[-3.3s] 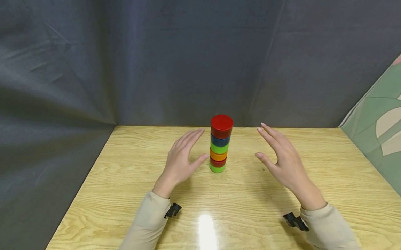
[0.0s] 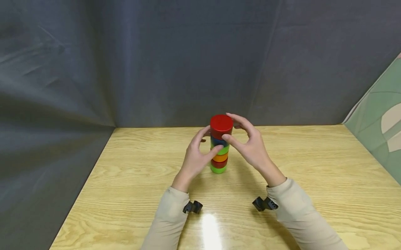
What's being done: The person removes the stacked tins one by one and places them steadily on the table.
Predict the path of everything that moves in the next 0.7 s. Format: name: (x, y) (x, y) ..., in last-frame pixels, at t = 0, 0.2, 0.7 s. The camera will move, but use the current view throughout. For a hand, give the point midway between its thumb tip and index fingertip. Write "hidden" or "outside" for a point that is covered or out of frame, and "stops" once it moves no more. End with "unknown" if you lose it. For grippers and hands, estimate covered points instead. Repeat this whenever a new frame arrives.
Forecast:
red round tin: (221, 126) (222, 126) (234, 121)
right hand: (230, 125) (231, 125) (243, 120)

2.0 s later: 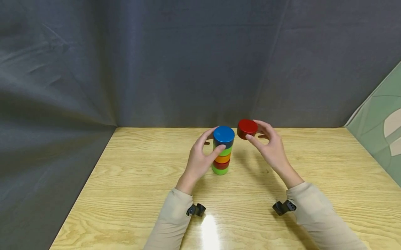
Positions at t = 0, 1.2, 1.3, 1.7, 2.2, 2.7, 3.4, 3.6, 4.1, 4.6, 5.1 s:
red round tin: (247, 129) (242, 137) (241, 137) (242, 141) stops
right hand: (255, 128) (249, 135) (249, 136) (248, 139) (249, 141) (249, 142) (249, 142) (251, 141) (254, 137) stops

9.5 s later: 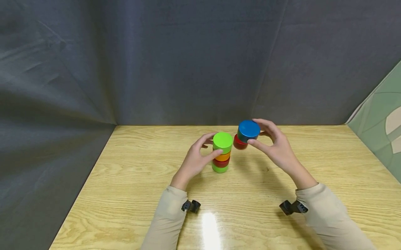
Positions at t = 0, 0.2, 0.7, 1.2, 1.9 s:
blue round tin: (249, 131) (252, 132) (256, 132) (259, 133) (261, 135)
right hand: (256, 131) (259, 131) (263, 131) (265, 131) (267, 133)

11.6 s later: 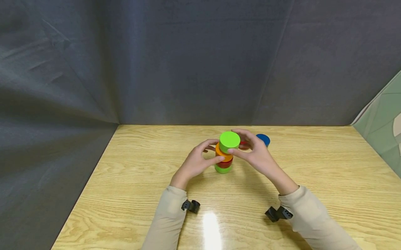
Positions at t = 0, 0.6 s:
lime green round tin: (229, 142) (238, 141)
right hand: (235, 139) (244, 139)

